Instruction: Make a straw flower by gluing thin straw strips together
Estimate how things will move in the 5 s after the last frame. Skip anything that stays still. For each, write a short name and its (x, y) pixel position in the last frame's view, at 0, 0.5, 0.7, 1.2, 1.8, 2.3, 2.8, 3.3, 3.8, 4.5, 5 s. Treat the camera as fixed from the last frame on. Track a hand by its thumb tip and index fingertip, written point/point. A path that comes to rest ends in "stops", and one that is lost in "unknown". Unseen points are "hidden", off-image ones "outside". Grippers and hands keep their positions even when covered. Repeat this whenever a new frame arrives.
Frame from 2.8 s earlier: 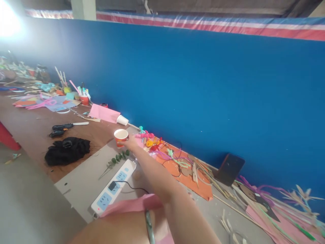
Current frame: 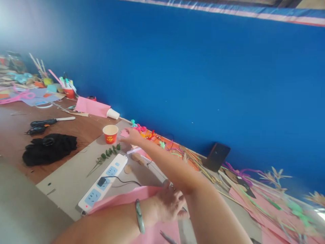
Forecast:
right hand: (119, 141)/(122, 131) (201, 176)/(197, 168) (235, 209)/(228, 209) (208, 217)/(209, 225) (193, 207)/(201, 216) (191, 209)/(199, 216) (194, 204)/(201, 215) (235, 195)/(224, 197) (221, 212)/(227, 224) (230, 218)/(226, 213) (236, 226)/(230, 224)

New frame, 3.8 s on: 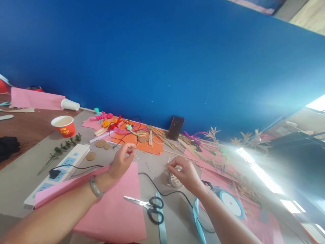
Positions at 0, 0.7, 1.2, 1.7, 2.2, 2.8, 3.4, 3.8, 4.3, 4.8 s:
thin pale straw strips: hidden hidden hidden hidden hidden (167, 161) (149, 162) (143, 158) (145, 158) (148, 162)
left hand: (135, 151)/(135, 148) (136, 156)/(140, 146) (133, 153)/(134, 144) (135, 156)/(136, 147) (139, 160)/(141, 156) (147, 175)/(148, 173) (148, 165)/(150, 164) (146, 162)/(145, 165) stops
right hand: (167, 164)/(171, 171) (178, 167)/(176, 165) (182, 171)/(179, 171) (180, 171)/(181, 174) (181, 169)/(180, 173) (169, 162)/(171, 163) (152, 158)/(151, 162) (146, 162)/(148, 167) (147, 160)/(147, 157) (149, 155)/(151, 158)

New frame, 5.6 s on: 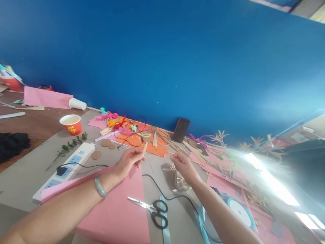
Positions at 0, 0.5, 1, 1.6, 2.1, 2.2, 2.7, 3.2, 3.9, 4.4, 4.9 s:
thin pale straw strips: (145, 149) (147, 151) (147, 152) (148, 154) (150, 156) (150, 156) (154, 161) (152, 164) (151, 164) (151, 160) (152, 160)
left hand: (144, 154)/(143, 156) (146, 156)/(144, 158) (146, 158)/(145, 158) (147, 159)/(147, 159) (149, 162)/(148, 162) (149, 163)/(148, 162) (151, 165)/(151, 166) (153, 170)/(153, 171) (150, 174)/(153, 177) (144, 172)/(150, 171) (147, 172)/(152, 173)
right hand: (171, 155)/(173, 160) (173, 169)/(169, 162) (184, 166)/(180, 158) (182, 162)/(183, 169) (179, 161)/(178, 172) (177, 162)/(174, 171) (167, 176)/(157, 163) (172, 175)/(153, 167) (167, 181)/(152, 172) (160, 193)/(152, 169) (159, 200)/(151, 171)

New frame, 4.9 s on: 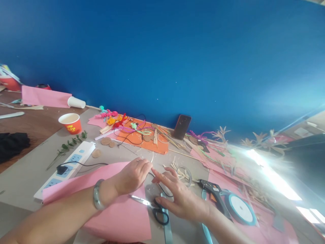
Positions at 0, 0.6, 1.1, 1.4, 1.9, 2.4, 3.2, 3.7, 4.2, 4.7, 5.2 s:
thin pale straw strips: (152, 158) (154, 164) (152, 163) (155, 165) (154, 163) (154, 164) (147, 158) (149, 162) hidden hidden hidden
left hand: (147, 170)/(152, 171) (151, 163)/(153, 171) (150, 165)/(147, 171) (152, 165)/(148, 171) (150, 158)/(152, 165) (151, 161)/(150, 167) (147, 158)/(144, 164) (149, 164)/(146, 168) (144, 163)/(150, 163) stops
right hand: (160, 197)/(152, 169) (164, 184)/(152, 169) (164, 183)/(152, 170) (167, 183)/(151, 172) (167, 176)/(166, 173) (167, 164)/(167, 160) (188, 152)/(187, 159) (170, 165)/(172, 170) (173, 157)/(174, 159) stops

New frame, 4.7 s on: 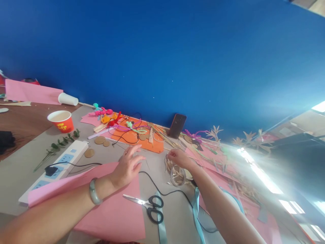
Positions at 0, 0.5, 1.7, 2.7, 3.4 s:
left hand: (137, 162)/(145, 160) (139, 162)/(145, 162) (146, 162)/(146, 168) (148, 166)/(145, 169) (144, 158)/(143, 163)
right hand: (168, 156)/(169, 160) (169, 155)/(169, 158) (148, 174)/(145, 175) (151, 155)/(154, 161) (180, 149)/(179, 149)

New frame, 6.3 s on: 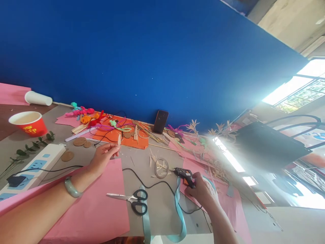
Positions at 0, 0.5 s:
black hot glue gun: (186, 177) (197, 172)
right hand: (191, 187)/(192, 179) (195, 181)/(194, 178)

